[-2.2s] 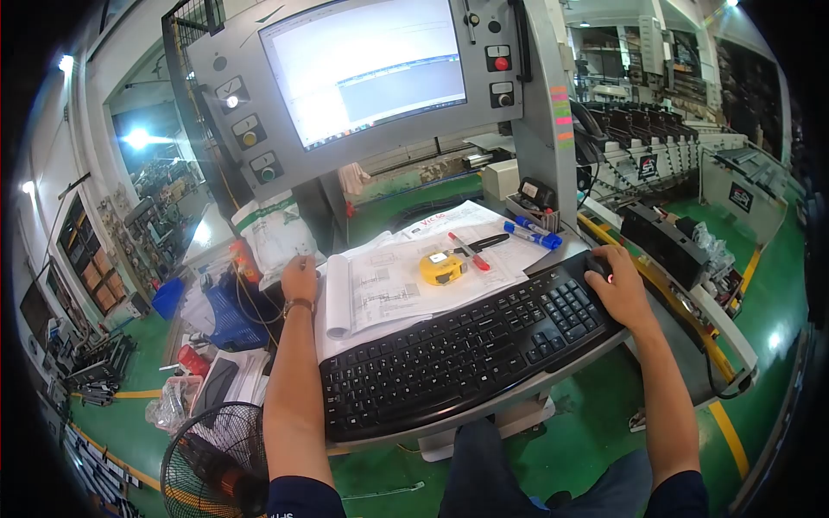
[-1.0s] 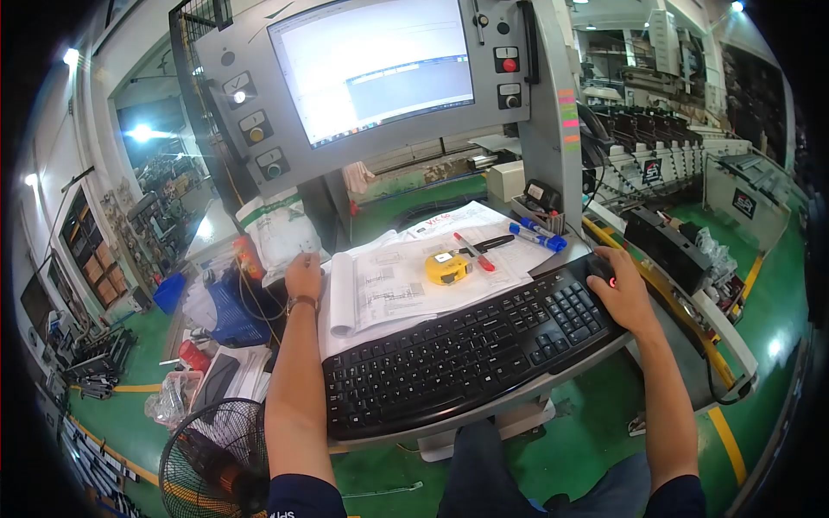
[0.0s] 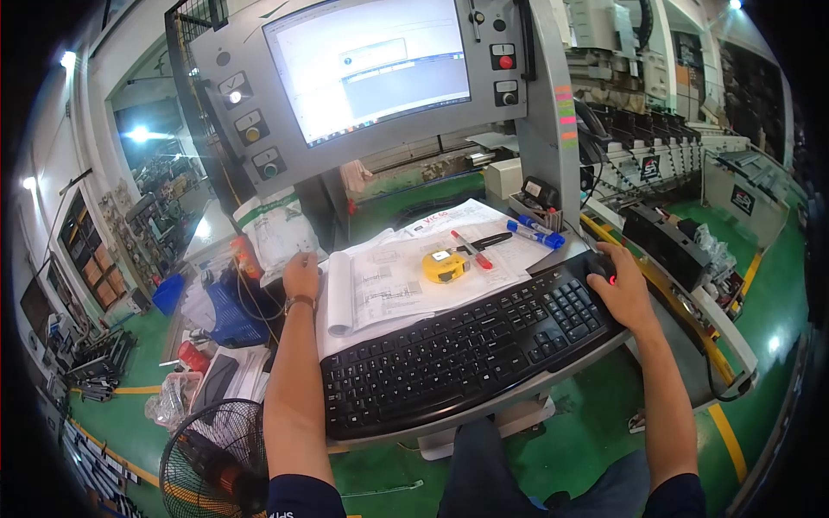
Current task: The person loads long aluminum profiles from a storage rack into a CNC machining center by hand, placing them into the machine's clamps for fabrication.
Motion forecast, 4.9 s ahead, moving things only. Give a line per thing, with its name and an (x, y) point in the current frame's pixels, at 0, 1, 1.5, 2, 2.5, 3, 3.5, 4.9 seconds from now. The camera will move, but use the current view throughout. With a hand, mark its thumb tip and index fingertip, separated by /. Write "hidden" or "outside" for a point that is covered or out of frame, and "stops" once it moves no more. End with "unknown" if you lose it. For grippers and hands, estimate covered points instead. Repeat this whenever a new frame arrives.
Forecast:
left hand: (313, 255)/(312, 258) (313, 255)/(312, 259) (313, 254)/(314, 260) (313, 255)/(312, 259) (314, 254)/(313, 259) (313, 254)/(312, 259) (274, 215)/(263, 212) (247, 137)/(236, 139)

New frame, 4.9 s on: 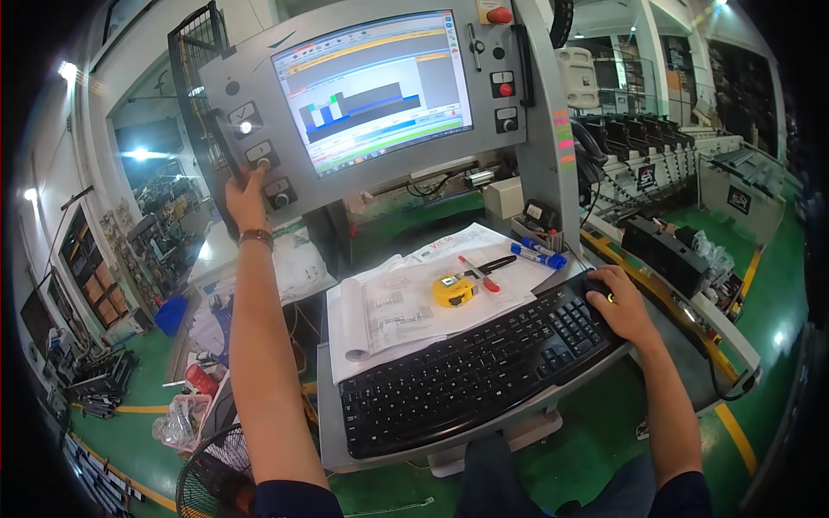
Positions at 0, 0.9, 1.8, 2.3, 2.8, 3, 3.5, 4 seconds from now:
left hand: (260, 167)/(248, 169) (281, 196)/(247, 185) stops

